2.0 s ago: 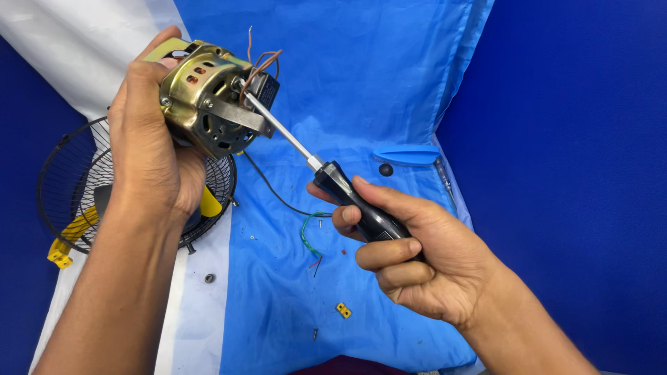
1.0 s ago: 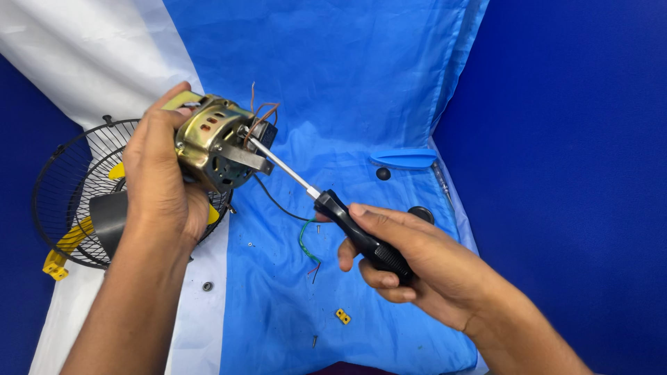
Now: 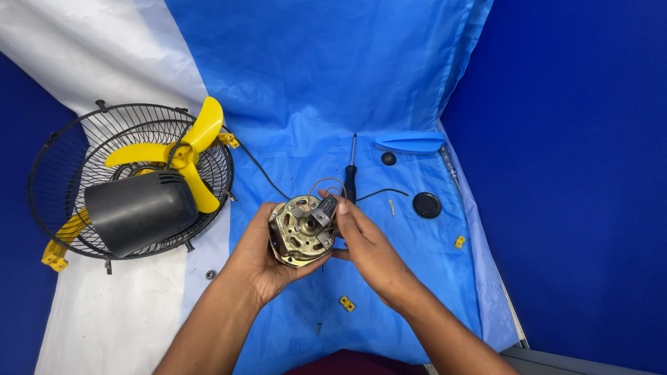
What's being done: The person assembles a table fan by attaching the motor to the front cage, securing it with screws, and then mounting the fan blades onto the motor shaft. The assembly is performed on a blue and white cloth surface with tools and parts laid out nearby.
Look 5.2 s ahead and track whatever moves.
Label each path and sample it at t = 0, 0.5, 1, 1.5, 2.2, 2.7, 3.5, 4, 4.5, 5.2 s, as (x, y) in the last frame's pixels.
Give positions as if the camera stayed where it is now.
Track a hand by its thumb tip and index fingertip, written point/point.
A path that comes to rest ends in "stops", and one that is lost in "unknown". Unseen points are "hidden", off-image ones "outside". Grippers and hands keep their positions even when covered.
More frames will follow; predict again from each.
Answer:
metal fan motor: (303, 230) (301, 243) (309, 221) (316, 237) (337, 224) (346, 223) (314, 236) (318, 216) stops
black motor housing with cord: (141, 211) (141, 211) (141, 211) (141, 211) (141, 211) (141, 211) (141, 211) (141, 211) (141, 211) (151, 173)
left hand: (281, 207)/(310, 208) (281, 219)/(299, 222) (325, 232)/(314, 194) (319, 270)/(317, 216) (281, 230)/(310, 229) (305, 249)/(329, 257) (297, 277)/(304, 278) (291, 265)/(287, 252) (196, 204)/(182, 180) (184, 182)/(171, 156)
right hand: (342, 204)/(319, 193) (334, 231)/(317, 223) (327, 222)/(330, 203) (302, 264)/(323, 200) (371, 208)/(334, 219) (369, 212)/(340, 218) (294, 262)/(319, 214) (298, 241)/(326, 197) stops

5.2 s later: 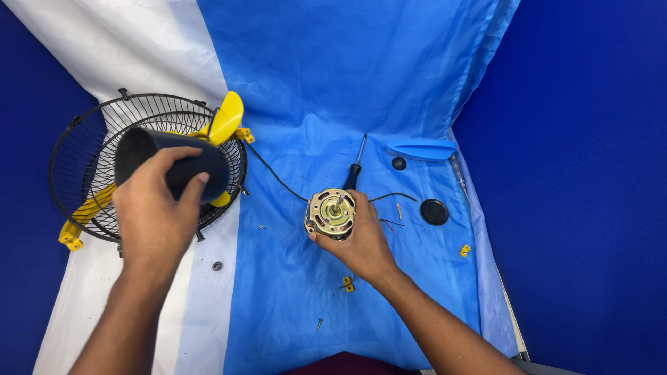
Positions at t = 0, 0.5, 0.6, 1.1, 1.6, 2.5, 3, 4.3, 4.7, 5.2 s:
metal fan motor: (331, 215) (330, 215) (330, 216) (333, 214) (330, 213) (328, 211) (330, 210) (346, 197) (333, 203) (333, 209)
black motor housing with cord: (175, 167) (313, 124) (339, 127) (360, 139) stops
black front grille with small centre ring: (130, 167) (130, 167) (130, 167) (130, 167) (130, 167) (158, 157) (166, 146) (377, 127) (348, 152) (328, 205)
black rear grille with clips: (164, 162) (164, 162) (164, 162) (164, 162) (164, 162) (179, 158) (182, 148) (170, 173) stops
yellow three-blade propeller: (208, 138) (208, 138) (208, 138) (208, 138) (208, 138) (191, 130) (191, 124) (168, 165) stops
black fan base with yellow yoke: (89, 213) (89, 213) (89, 213) (89, 213) (89, 213) (199, 182) (217, 164) (262, 156) stops
left hand: (205, 177)/(194, 150) (317, 146)/(311, 106) (339, 161)/(323, 83) (169, 234)/(122, 212) (124, 231)/(109, 255) (178, 213)/(197, 217) (200, 191)/(205, 189) (325, 192)/(337, 174) (289, 199)/(294, 182) (278, 232)/(294, 231)
right hand: (312, 237)/(343, 195) (312, 238)/(340, 197) (312, 239)/(339, 198) (313, 236)/(345, 194) (311, 237)/(344, 191) (310, 236)/(342, 191) (311, 233)/(343, 189) (317, 229)/(329, 203) (318, 221)/(331, 187) (311, 232)/(332, 192)

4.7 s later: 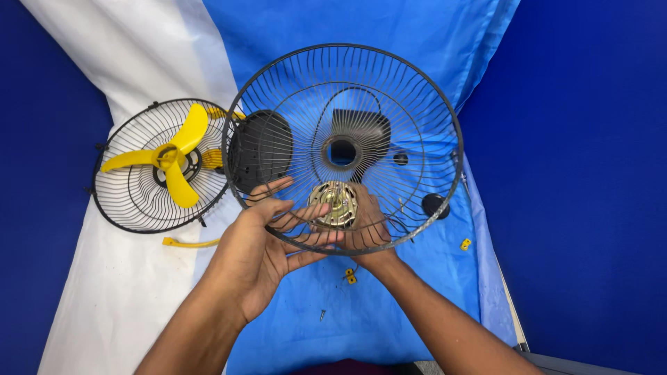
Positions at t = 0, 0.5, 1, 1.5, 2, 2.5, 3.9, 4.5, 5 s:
metal fan motor: (333, 205) (333, 211) (332, 214) (331, 216) (327, 217) (307, 217) (260, 210) (304, 212) (307, 214)
black front grille with small centre ring: (342, 151) (324, 203) (330, 205) (329, 212) (323, 212) (300, 211) (247, 205) (299, 204) (303, 208)
left hand: (284, 196)/(292, 181) (275, 230)/(292, 230) (298, 262)/(302, 255) (317, 274)/(289, 220) (343, 230)/(325, 200) (334, 243)/(297, 200) (300, 232)/(247, 196) (334, 233)/(299, 196) (335, 241)/(298, 196)
right hand: (318, 223)/(332, 189) (310, 233)/(333, 194) (309, 236)/(331, 198) (310, 243)/(334, 198) (307, 248)/(338, 195) (364, 237)/(366, 212) (360, 229)/(358, 218) (366, 232)/(360, 226) (364, 219)/(361, 216)

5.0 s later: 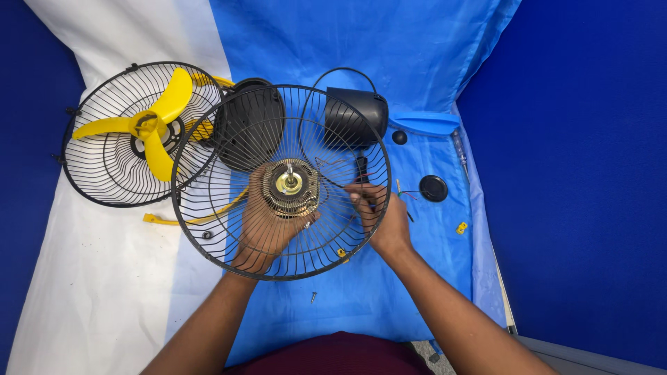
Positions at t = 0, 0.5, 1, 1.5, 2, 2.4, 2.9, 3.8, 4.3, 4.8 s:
black-handled screwdriver: (361, 167) (361, 167) (358, 177) (365, 170) (449, 195) (499, 164) (461, 165) (305, 165) (302, 168) (300, 169)
black front grille with small centre ring: (286, 182) (287, 183) (288, 186) (288, 187) (296, 176) (300, 181) (293, 175) (293, 178) (289, 175) (289, 174)
left hand: (321, 217)/(280, 168) (319, 220)/(284, 168) (316, 225)/(281, 169) (315, 227)/(281, 171) (326, 216)/(288, 162) (326, 220)/(296, 164) (322, 214)/(285, 160) (321, 206)/(292, 162) (317, 215)/(282, 161) (308, 216)/(284, 160)
right hand: (352, 194)/(349, 190) (391, 192)/(382, 184) (357, 184)/(379, 188) (371, 157)/(376, 186) (463, 189)/(442, 202) (515, 138)/(497, 153) (492, 142)/(429, 113) (299, 204)/(318, 157) (305, 209)/(320, 154) (304, 210)/(325, 146)

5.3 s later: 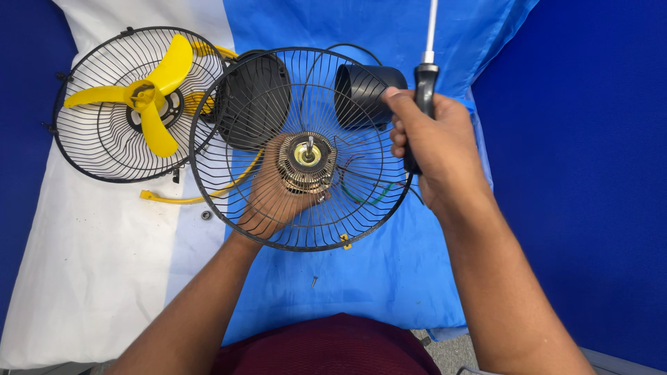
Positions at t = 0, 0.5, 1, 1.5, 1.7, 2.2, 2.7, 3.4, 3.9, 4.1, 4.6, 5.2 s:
black-handled screwdriver: (425, 81) (445, 138) (438, 147) (438, 147) (438, 147) (437, 149) (435, 150) (451, 140) (468, 135) (480, 125) (597, 100) outside
black front grille with small centre ring: (304, 152) (306, 151) (309, 153) (310, 153) (311, 153) (309, 153) (309, 153) (320, 147) (325, 136) (330, 130) (456, 42) (569, 44)
right hand: (391, 93)/(393, 104) (411, 137)/(411, 156) (406, 153)/(412, 171) (406, 153)/(413, 173) (406, 152)/(413, 173) (404, 154)/(413, 175) (405, 155)/(413, 176) (422, 152)/(425, 171) (432, 141)/(428, 156) (439, 131)/(442, 153) (550, 93)/(536, 109) (628, 29)/(643, 33)

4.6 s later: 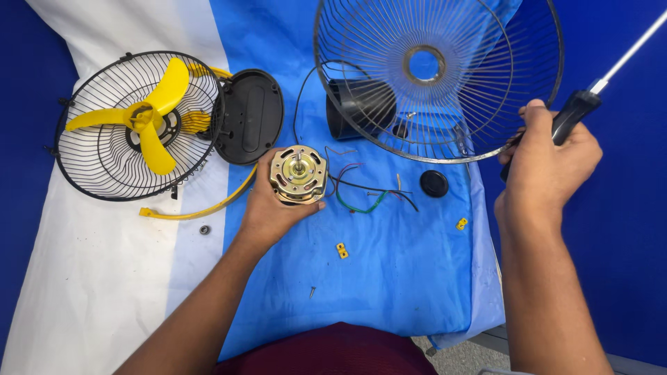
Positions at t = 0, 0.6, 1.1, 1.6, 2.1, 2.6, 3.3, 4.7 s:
metal fan motor: (298, 175) (298, 172) (300, 174) (298, 173) (310, 175) (308, 180) (305, 179) (311, 167)
black-handled screwdriver: (578, 107) outside (591, 41) (363, 174) (347, 174) (345, 178) (341, 177) (350, 163)
black front grille with small centre ring: (427, 65) (529, 67) (417, 168) stops
black rear grille with clips: (147, 126) (147, 126) (147, 126) (147, 126) (147, 126) (149, 132) (224, 47) (307, 168)
yellow three-blade propeller: (143, 117) (143, 117) (143, 117) (143, 117) (143, 117) (145, 123) (143, 98) (132, 157)
black fan base with yellow yoke: (248, 117) (248, 117) (248, 117) (248, 117) (248, 117) (248, 125) (248, 42) (238, 144)
left hand: (322, 206)/(283, 153) (325, 203)/(284, 151) (325, 206)/(289, 151) (327, 200)/(285, 152) (301, 215)/(286, 150) (193, 154)/(214, 163) (232, 113)/(257, 101) (272, 222)/(301, 243)
right hand: (532, 102)/(520, 118) (604, 37)/(619, 40) (536, 55)/(547, 67) (332, 190)/(344, 180) (304, 204)/(320, 182) (300, 210)/(324, 178) (298, 209)/(321, 171) (303, 194)/(316, 174)

